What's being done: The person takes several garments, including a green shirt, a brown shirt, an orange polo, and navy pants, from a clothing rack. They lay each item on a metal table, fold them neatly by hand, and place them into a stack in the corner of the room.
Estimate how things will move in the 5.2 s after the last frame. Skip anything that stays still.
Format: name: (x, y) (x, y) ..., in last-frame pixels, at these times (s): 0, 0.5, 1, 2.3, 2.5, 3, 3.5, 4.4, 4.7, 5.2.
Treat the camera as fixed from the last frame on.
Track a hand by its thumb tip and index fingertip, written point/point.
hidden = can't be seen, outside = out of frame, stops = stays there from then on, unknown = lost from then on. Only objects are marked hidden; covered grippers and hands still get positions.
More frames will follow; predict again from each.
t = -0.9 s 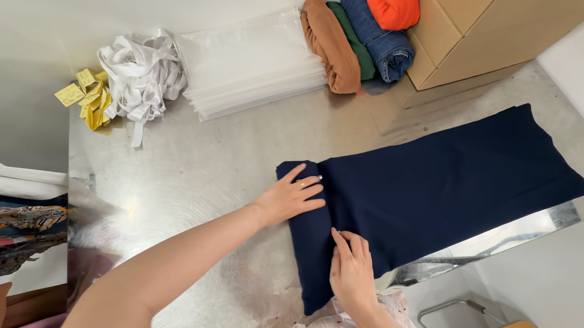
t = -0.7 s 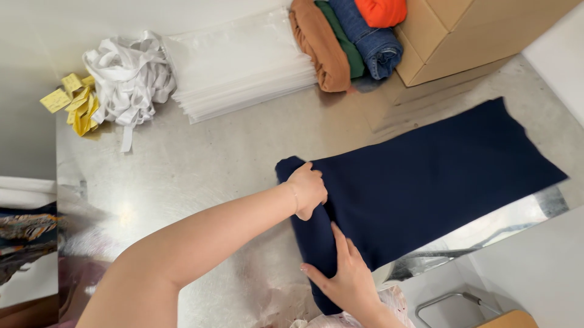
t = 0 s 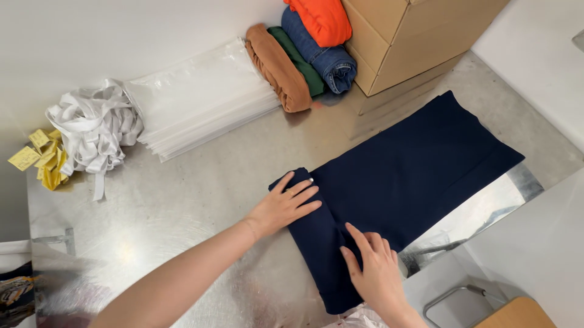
navy blue pants: (397, 190) (391, 183) (390, 179) (393, 169) (392, 184) (380, 199) (370, 180) (321, 54) (298, 43) (293, 33)
left hand: (293, 209)/(320, 203) (321, 214)/(324, 214) (323, 199)/(334, 183) (342, 201)/(364, 182) (346, 214)/(360, 191) (347, 232)/(367, 188) (341, 184)/(316, 167) (312, 37)/(297, 48) (291, 20)/(272, 40) (314, 37)/(274, 47)
right hand: (340, 251)/(346, 224) (368, 263)/(357, 222) (390, 223)/(401, 231) (376, 235)/(378, 191) (388, 238)/(375, 195) (392, 194)/(389, 184) (378, 199)/(369, 162) (352, 71)/(347, 64) (371, 100)/(366, 98) (401, 63)/(384, 64)

